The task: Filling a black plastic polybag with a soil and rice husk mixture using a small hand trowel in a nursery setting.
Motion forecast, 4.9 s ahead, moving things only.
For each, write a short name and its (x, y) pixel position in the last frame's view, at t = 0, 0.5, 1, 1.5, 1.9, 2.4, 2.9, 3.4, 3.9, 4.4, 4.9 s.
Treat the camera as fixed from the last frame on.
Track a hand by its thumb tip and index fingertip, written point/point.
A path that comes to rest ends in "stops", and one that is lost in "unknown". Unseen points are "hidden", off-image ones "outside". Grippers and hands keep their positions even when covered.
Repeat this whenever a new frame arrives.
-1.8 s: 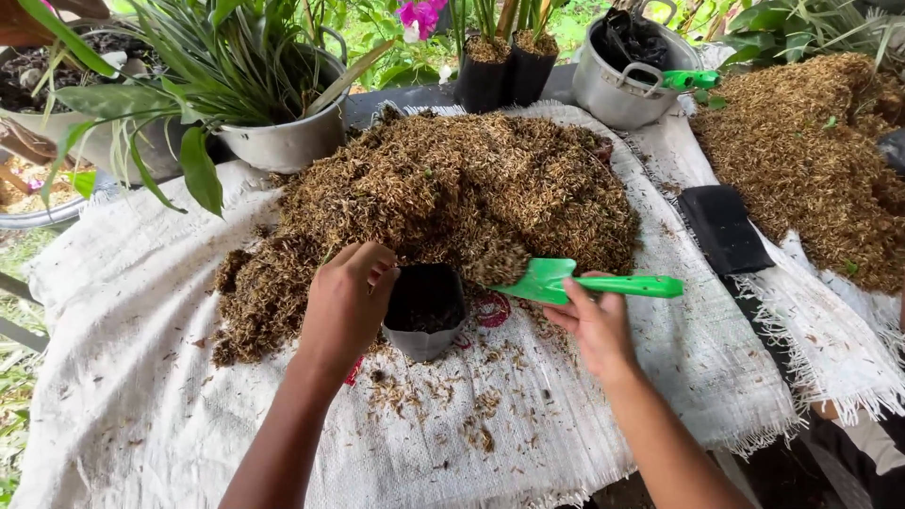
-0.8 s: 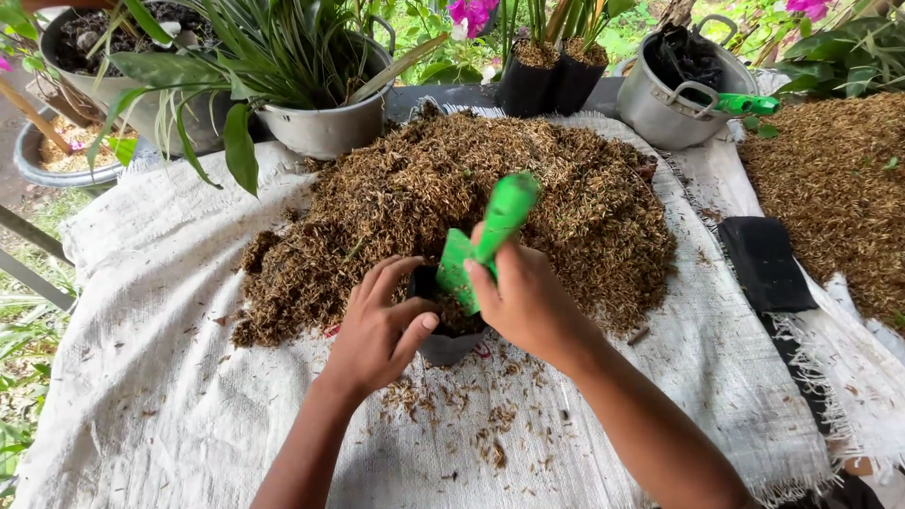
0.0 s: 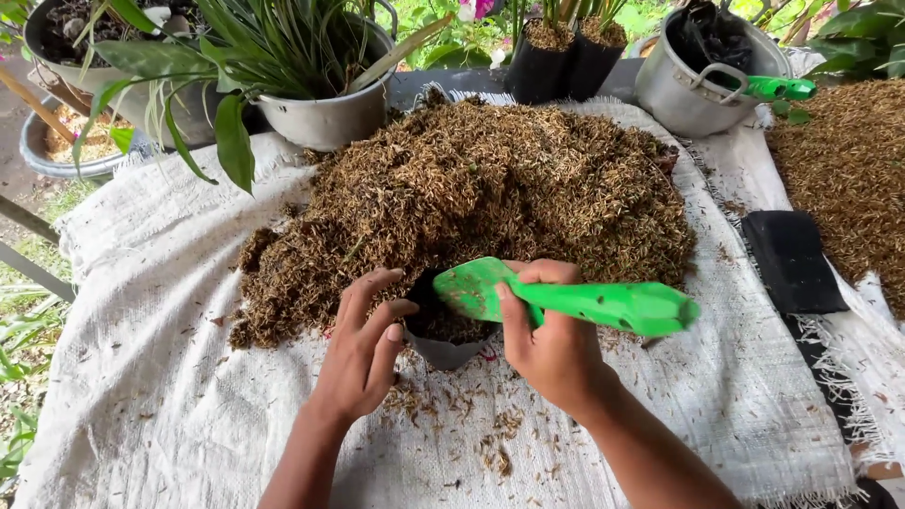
green hand trowel: (537, 296) (524, 301) (509, 312) (532, 307) (493, 273) (472, 273) (485, 263) (509, 300) (533, 286) (539, 286) (533, 291)
left hand: (396, 328)/(415, 312) (424, 347)/(426, 307) (420, 345)/(422, 305) (445, 356)/(440, 319) (444, 352)/(445, 342) (434, 356)/(439, 347) (416, 345)/(431, 334) (394, 335)/(410, 297) (446, 297)/(415, 326) (452, 302)/(421, 330) (456, 318)/(423, 345)
right hand: (504, 292)/(521, 280) (498, 296)/(505, 277) (485, 311)/(492, 293) (505, 298)/(520, 293) (483, 288)/(483, 270) (464, 292)/(456, 269) (472, 274)/(461, 249) (478, 294)/(482, 277) (513, 285)/(515, 269) (514, 276)/(515, 260) (511, 286)/(509, 269)

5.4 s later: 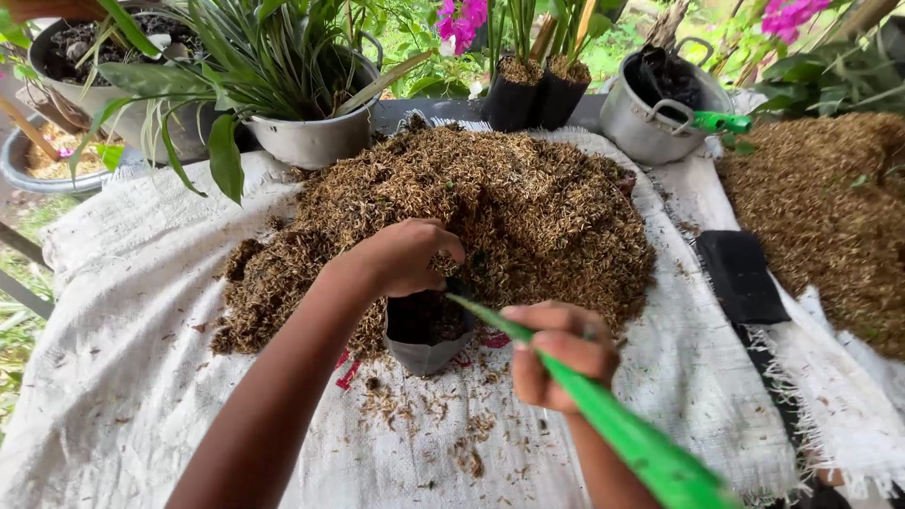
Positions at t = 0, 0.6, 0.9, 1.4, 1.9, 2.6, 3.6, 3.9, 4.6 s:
green hand trowel: (559, 372) (468, 374) (459, 376) (679, 301) (578, 354) (613, 304) (467, 292) (479, 277) (466, 276)
left hand: (438, 284)/(455, 263) (441, 279)/(455, 277) (446, 272)/(454, 271) (366, 269)/(372, 261) (372, 301)/(376, 287) (384, 341)/(392, 299) (433, 339)/(402, 350) (436, 307)/(397, 330) (434, 308)/(398, 347)
right hand: (513, 339)/(538, 345) (443, 348)/(441, 349) (430, 355)/(430, 346) (664, 288)/(690, 262) (570, 349)/(565, 348) (607, 306)/(608, 297) (470, 305)/(460, 293) (477, 285)/(467, 273) (465, 283)/(461, 266)

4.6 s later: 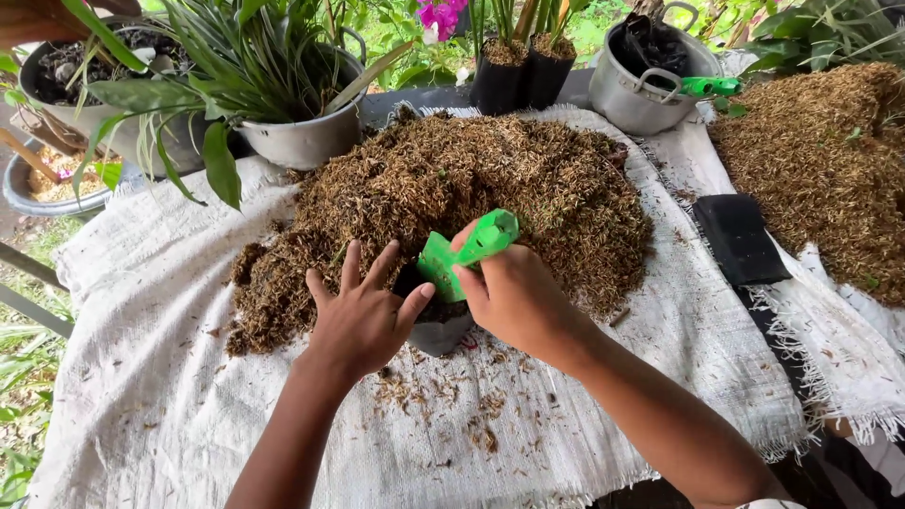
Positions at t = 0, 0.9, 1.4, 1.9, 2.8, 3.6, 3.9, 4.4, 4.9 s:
green hand trowel: (461, 257) (488, 259) (489, 249) (533, 244) (580, 283) (538, 285) (602, 277) (537, 286) (476, 282)
left hand: (433, 291)/(403, 332) (442, 293)/(409, 333) (424, 276)/(401, 326) (423, 301)/(400, 344) (419, 345)/(420, 318) (432, 310)/(424, 292) (430, 282)/(419, 283) (405, 280)/(406, 258) (407, 318)/(399, 249)
right hand: (461, 263)/(456, 248) (488, 264)/(485, 246) (488, 256)/(484, 248) (523, 246)/(529, 235) (573, 280)/(586, 277) (531, 283)/(537, 286) (591, 271)/(601, 271) (531, 294)/(549, 279) (473, 287)/(478, 275)

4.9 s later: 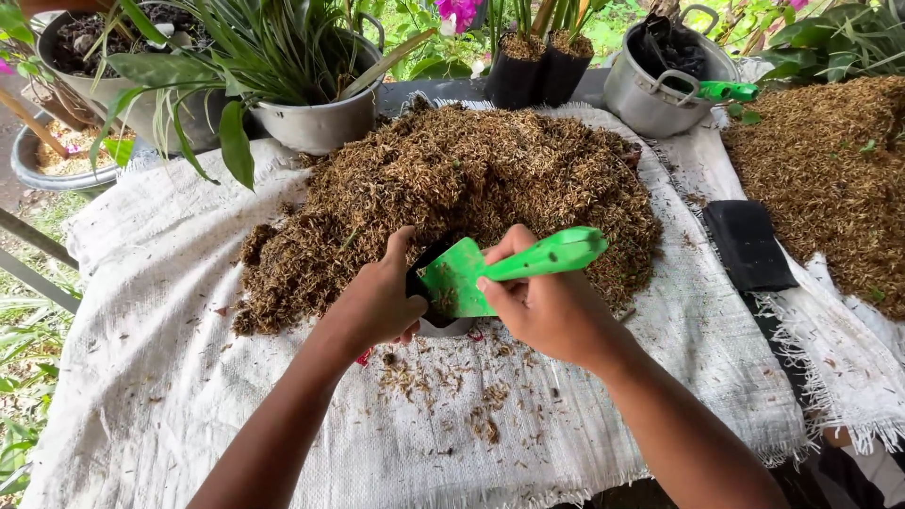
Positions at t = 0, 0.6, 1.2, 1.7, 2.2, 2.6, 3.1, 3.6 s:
green hand trowel: (489, 273) (468, 251) (472, 251) (482, 250) (494, 253) (495, 262) (536, 275) (605, 342)
left hand: (416, 307)/(411, 238) (406, 304)/(397, 242) (416, 300)/(416, 243) (407, 268)/(414, 251) (405, 252)/(418, 238) (403, 255)/(412, 250) (413, 272)/(421, 249) (391, 287)/(396, 284)
right hand: (486, 277)/(492, 266) (459, 256)/(460, 247) (466, 270)/(468, 268) (475, 261)/(480, 271) (492, 270)/(494, 282) (490, 261)/(495, 268) (526, 282)/(536, 266) (603, 342)/(595, 336)

